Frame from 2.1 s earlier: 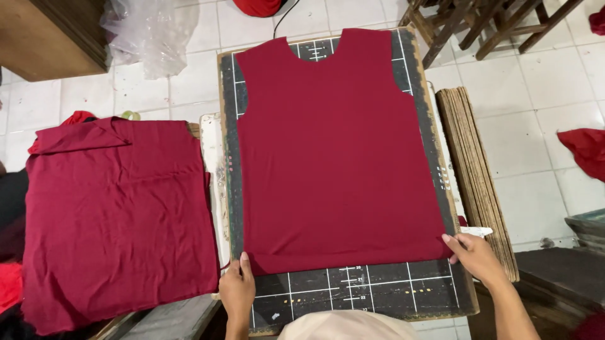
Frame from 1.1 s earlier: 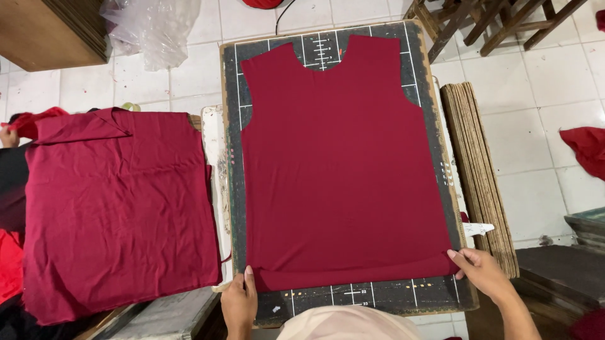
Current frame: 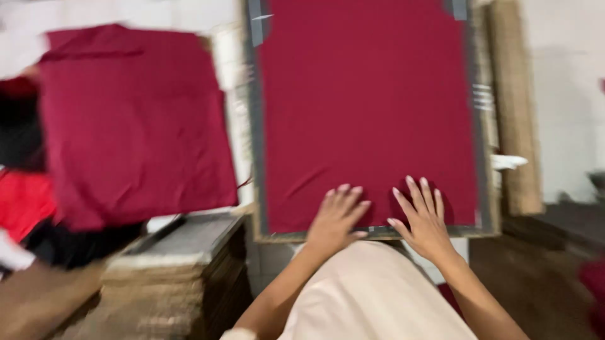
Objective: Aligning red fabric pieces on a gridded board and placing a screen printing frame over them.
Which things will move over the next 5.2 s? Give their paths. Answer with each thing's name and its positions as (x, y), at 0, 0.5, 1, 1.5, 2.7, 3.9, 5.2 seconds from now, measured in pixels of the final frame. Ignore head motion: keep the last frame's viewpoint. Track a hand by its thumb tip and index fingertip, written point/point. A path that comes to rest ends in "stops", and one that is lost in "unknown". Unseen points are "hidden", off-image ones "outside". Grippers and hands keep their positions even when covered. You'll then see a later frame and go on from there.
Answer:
black gridded board with a pink ring mark: hidden hidden hidden hidden hidden (535, 120) outside
left hand: (366, 232)/(366, 203) (348, 199)/(335, 168) (322, 132)/(308, 101) (318, 74)/(297, 48) (310, 199)/(282, 184) (524, 217)/(522, 182) outside
right hand: (394, 220)/(398, 192) (443, 178)/(459, 153) (443, 96)/(458, 71) (420, 46)/(430, 18) (457, 237)/(460, 204) (539, 189)/(542, 184) outside

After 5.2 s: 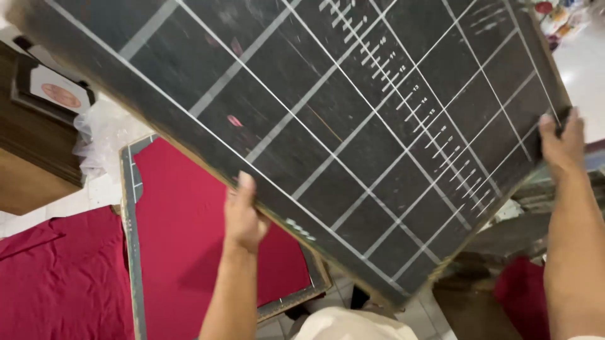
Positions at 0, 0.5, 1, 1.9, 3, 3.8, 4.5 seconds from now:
black gridded board with a pink ring mark: (340, 104) (358, 127) (267, 177) (187, 217) (173, 236) (114, 232) (96, 233)
left hand: (247, 176)/(259, 165) (168, 142)/(197, 142) (186, 311)/(184, 302) (130, 339)/(133, 329) outside/(128, 337) outside/(124, 335) outside/(111, 334)
right hand: (546, 117)/(576, 109) (489, 164)/(485, 166) (403, 206)/(413, 211) (307, 224)/(323, 231) (288, 303)/(289, 257) (191, 265)/(195, 232) (142, 237)/(142, 218)

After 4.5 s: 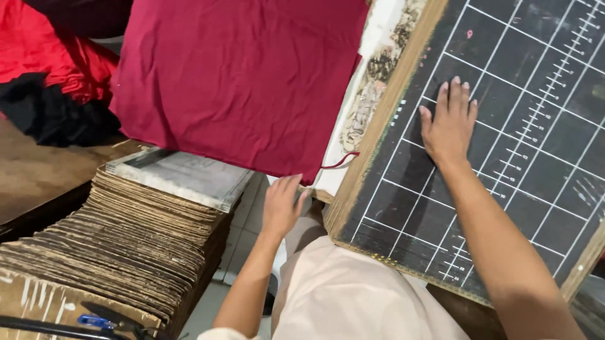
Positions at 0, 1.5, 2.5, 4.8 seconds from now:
dark red shirt panel: (241, 66) (241, 66) (233, 71) outside
left hand: (306, 193)/(301, 175) (303, 174)/(303, 171) (306, 181)/(304, 180) unknown
right hand: (419, 108)/(443, 85) (453, 84)/(456, 88) (530, 314)/(519, 305) unknown

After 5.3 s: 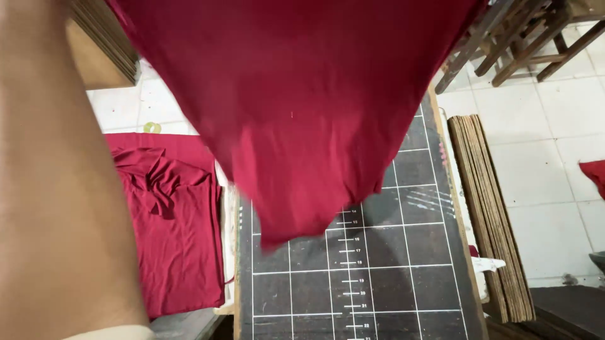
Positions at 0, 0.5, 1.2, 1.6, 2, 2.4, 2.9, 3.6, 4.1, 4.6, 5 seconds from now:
dark red shirt panel: (344, 81) (329, 38) (339, 122) (339, 150) (344, 173) (344, 186) (346, 195) (335, 201) (344, 211) stops

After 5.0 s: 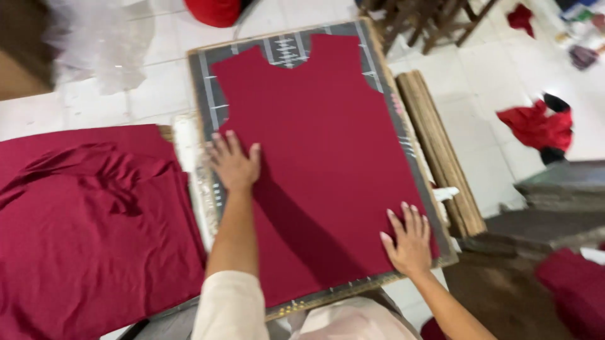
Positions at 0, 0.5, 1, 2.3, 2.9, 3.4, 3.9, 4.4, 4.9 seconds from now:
black gridded board with green edges: hidden hidden (445, 151) (485, 201) (593, 153) (470, 196) (362, 162) (320, 166) (312, 166)
left hand: (258, 147)/(230, 133) (275, 276)/(241, 279) (413, 247)/(402, 220) (483, 247)/(482, 258) outside/(598, 295) (310, 242)/(316, 234) (262, 261)/(263, 251) (235, 256)/(240, 255) (236, 255)/(221, 247)
right hand: (384, 236)/(390, 211) (440, 211)/(440, 192) (481, 215)/(470, 215) (574, 257)/(562, 270) outside/(583, 235) unknown

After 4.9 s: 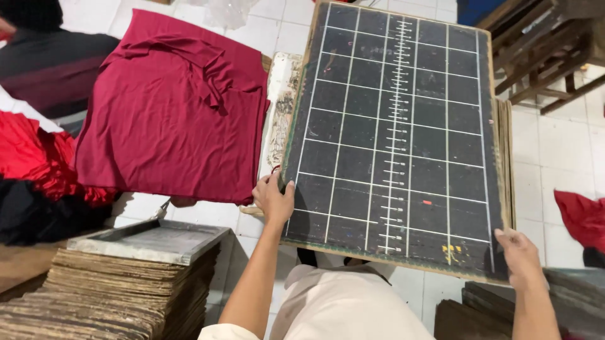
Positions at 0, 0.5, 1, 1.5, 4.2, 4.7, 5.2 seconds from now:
dark red shirt panel: (178, 115) (178, 115) (178, 115) (178, 115) (331, 49) (375, 20) (404, 2)
black gridded board with green edges: (395, 134) (394, 133) (393, 146) (389, 143) (389, 180) stops
left hand: (290, 184)/(279, 172) (287, 207)/(271, 190) (290, 252)/(269, 212) (269, 225)/(258, 209) unknown
right hand: (496, 231)/(498, 234) (472, 246)/(495, 233) (456, 280)/(476, 244) (476, 244)/(491, 235) (578, 102)/(556, 110) unknown

